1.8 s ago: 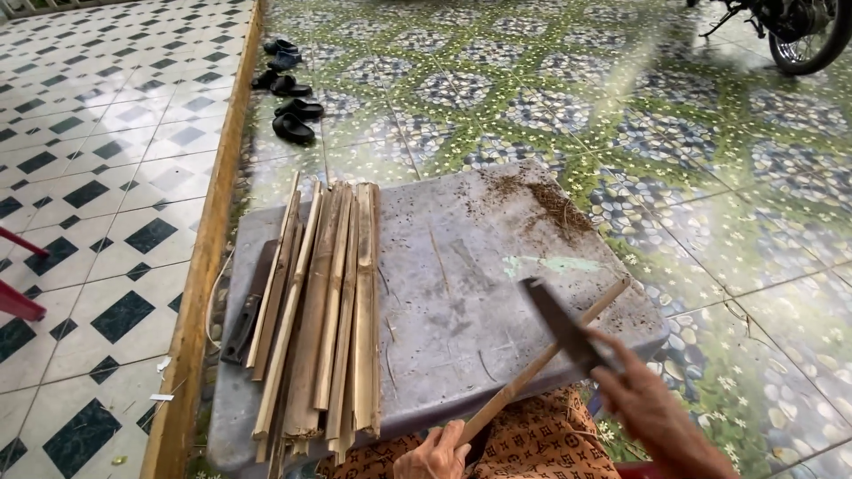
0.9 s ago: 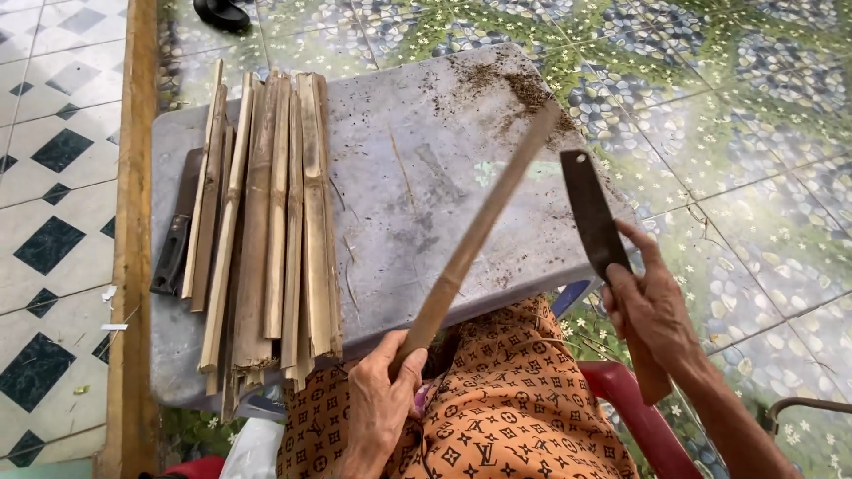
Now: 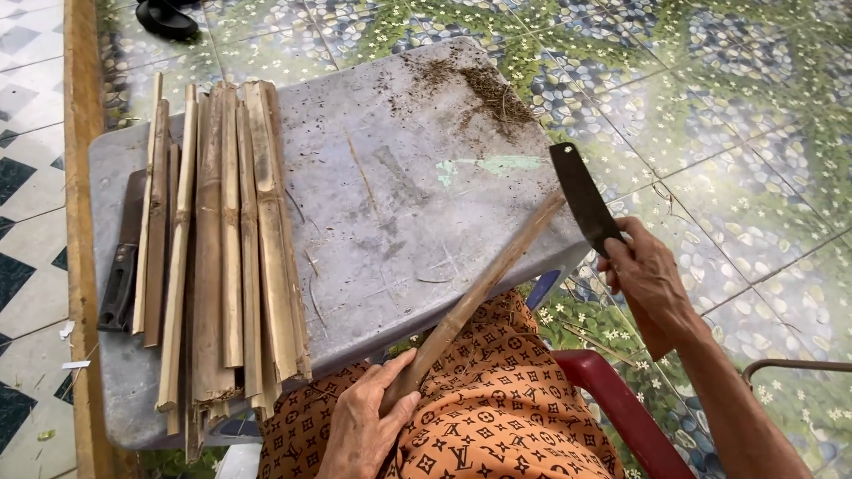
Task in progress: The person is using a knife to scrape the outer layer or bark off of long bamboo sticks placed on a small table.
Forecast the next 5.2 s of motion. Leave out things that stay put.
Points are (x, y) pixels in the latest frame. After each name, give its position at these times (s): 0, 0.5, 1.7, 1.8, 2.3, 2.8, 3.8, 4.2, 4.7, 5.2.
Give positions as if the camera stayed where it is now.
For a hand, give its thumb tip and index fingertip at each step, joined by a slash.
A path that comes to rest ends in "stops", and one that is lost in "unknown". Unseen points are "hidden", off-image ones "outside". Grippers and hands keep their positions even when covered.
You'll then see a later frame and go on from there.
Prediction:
split bamboo strip: (455, 319) (445, 318) (442, 323) (438, 325) (438, 327) (441, 327) (437, 327) (435, 330) (434, 327) (446, 321)
wooden-handled cleaver knife: (607, 243) (609, 226) (547, 270) (526, 297) (548, 274) (523, 299) (497, 312) (492, 313) (486, 312) (567, 253)
left hand: (414, 399)/(410, 347) (392, 385)/(395, 346) (386, 384)/(398, 343) (389, 385)/(400, 341) (392, 383)/(400, 341) (403, 380)/(405, 343) (403, 376)/(406, 341) (415, 377)/(412, 347) (404, 374)/(405, 354) (405, 385)/(400, 405)
right hand: (611, 242)/(604, 231) (606, 212)/(603, 229) (549, 265)/(537, 274) (529, 291)/(523, 308) (552, 269)/(546, 281) (529, 301)/(516, 296) (500, 313)/(491, 316) (490, 308)/(497, 333) (496, 318)/(484, 311) (567, 247)/(556, 246)

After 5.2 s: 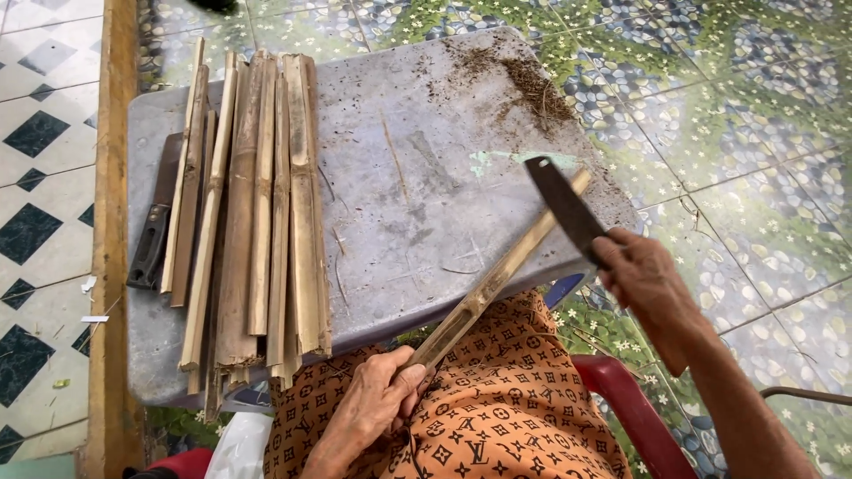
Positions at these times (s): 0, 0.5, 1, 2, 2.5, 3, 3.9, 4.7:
wooden-handled cleaver knife: (599, 255) (609, 260) (608, 261) (607, 265) (572, 294) (570, 281) (533, 312) (551, 275)
left hand: (422, 370)/(416, 389) (428, 367)/(438, 384) (426, 364)/(435, 383) (429, 370)/(433, 391) (432, 373)/(437, 387) (432, 365)/(445, 378) (439, 360)/(445, 381) (427, 366)/(434, 384)
right hand: (601, 249)/(587, 248) (609, 249)/(595, 258) (608, 249)/(600, 265) (606, 255)/(605, 272) (580, 293)/(565, 298) (576, 283)/(563, 286) (540, 313)/(535, 329) (557, 293)/(544, 256)

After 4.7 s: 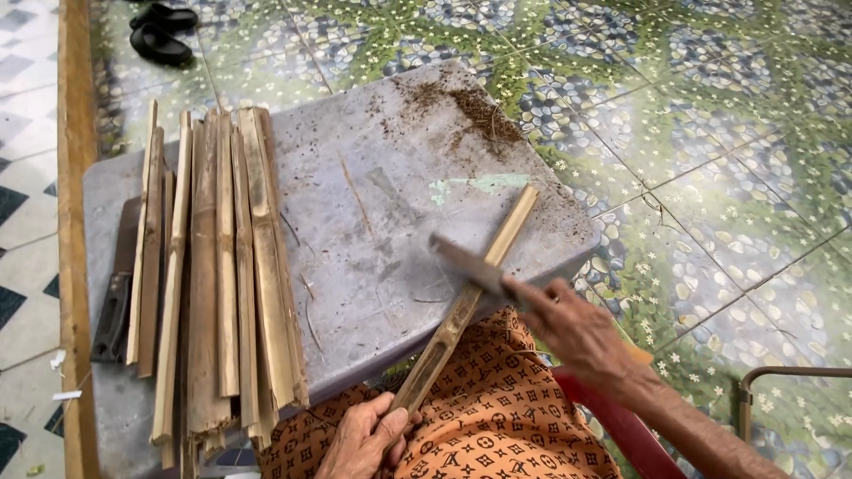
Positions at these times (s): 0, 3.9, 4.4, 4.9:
split bamboo strip: (445, 338) (386, 291) (386, 278) (304, 244)
wooden-handled cleaver knife: (519, 295) hidden hidden (539, 207)
left hand: (408, 405)/(418, 422) (125, 437)/(118, 440) (42, 441)/(99, 418) (46, 385)/(83, 373)

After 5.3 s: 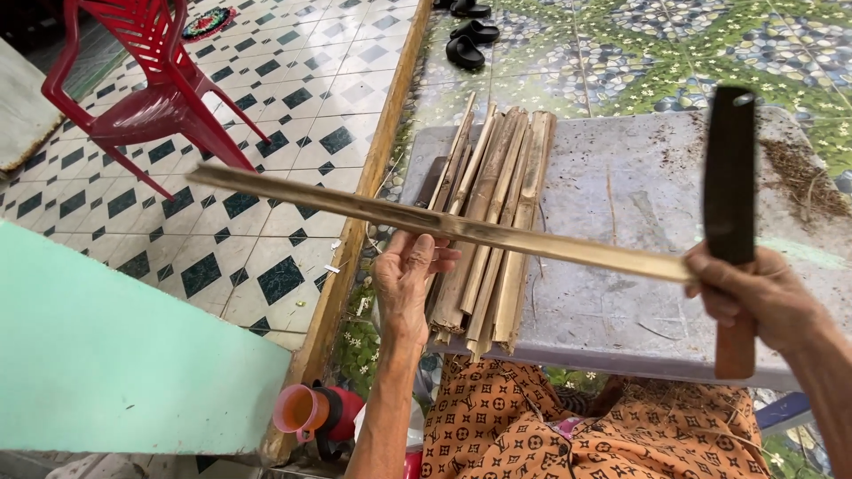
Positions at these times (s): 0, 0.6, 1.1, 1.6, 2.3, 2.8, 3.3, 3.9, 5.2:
split bamboo strip: (446, 225) (430, 190) (658, 376) (642, 382) (640, 379) (643, 382) (634, 392) (641, 383) (642, 382)
wooden-handled cleaver knife: (731, 237) (658, 279) outside (724, 430) (808, 375) outside outside outside (804, 390)
left hand: (430, 240)/(430, 222) (459, 248)/(454, 204) (632, 402)/(643, 404) (628, 407)/(631, 408) (626, 405)/(630, 410) (626, 407)/(632, 407) (610, 425)/(603, 405) (601, 408)/(614, 368) (614, 412)/(626, 367)
right hand: (699, 268)/(692, 276) (637, 303)/(625, 304) outside (734, 451)/(716, 404) (808, 392)/(805, 356) (842, 359)/(847, 331) outside outside (814, 399)/(799, 348)

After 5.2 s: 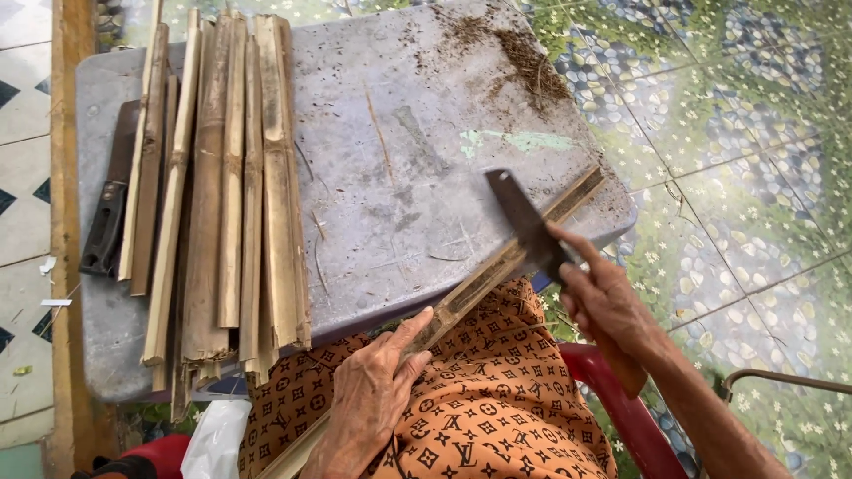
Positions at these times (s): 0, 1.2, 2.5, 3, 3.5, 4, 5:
split bamboo strip: (443, 317) (431, 311) (430, 311) (431, 310) (426, 309) (427, 309) (435, 299)
wooden-handled cleaver knife: (559, 270) (574, 258) (526, 285) (528, 292) (556, 268) (557, 265) (602, 226)
left hand: (427, 357)/(426, 308) (409, 345)/(405, 307) (412, 343)/(405, 308) (409, 343)/(403, 308) (415, 347)/(391, 322) (383, 376)/(368, 362) (381, 365)/(372, 337)
right hand: (566, 277)/(551, 233) (592, 254)/(576, 210) (542, 295)/(523, 248) (535, 300)/(522, 251) (562, 277)/(555, 229) (561, 270)/(552, 222) (603, 227)/(604, 179)

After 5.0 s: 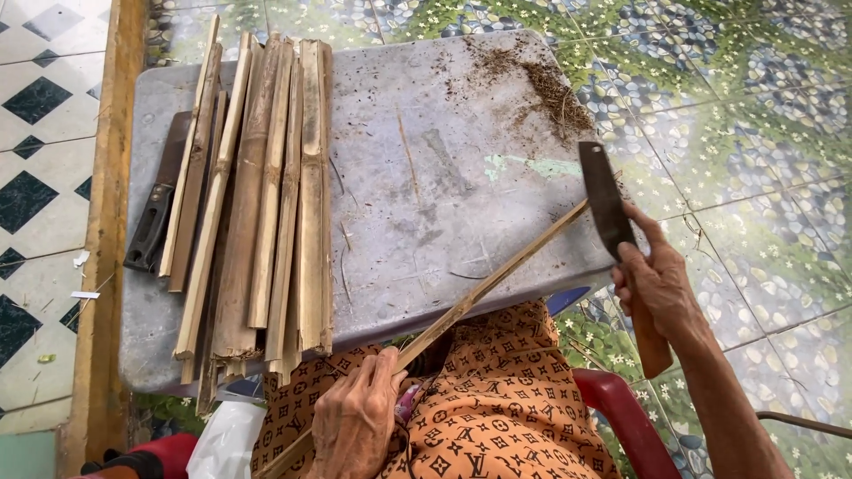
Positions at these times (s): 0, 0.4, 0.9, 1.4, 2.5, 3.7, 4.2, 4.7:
wooden-handled cleaver knife: (622, 253) (524, 338) (642, 260) (645, 257) (528, 305) (649, 252) (597, 275) (638, 243)
left hand: (397, 375)/(390, 346) (405, 378)/(389, 336) (396, 388)/(384, 342) (393, 387)/(382, 339) (420, 372)/(407, 334) (407, 381)/(399, 338) (404, 375)/(400, 335) (393, 372)/(396, 370)
right hand: (622, 254)/(624, 208) (540, 330)/(511, 287) (642, 251)/(638, 211) (644, 247)/(639, 208) (533, 311)/(516, 268) (648, 248)/(644, 205) (604, 277)/(592, 234) (634, 241)/(631, 197)

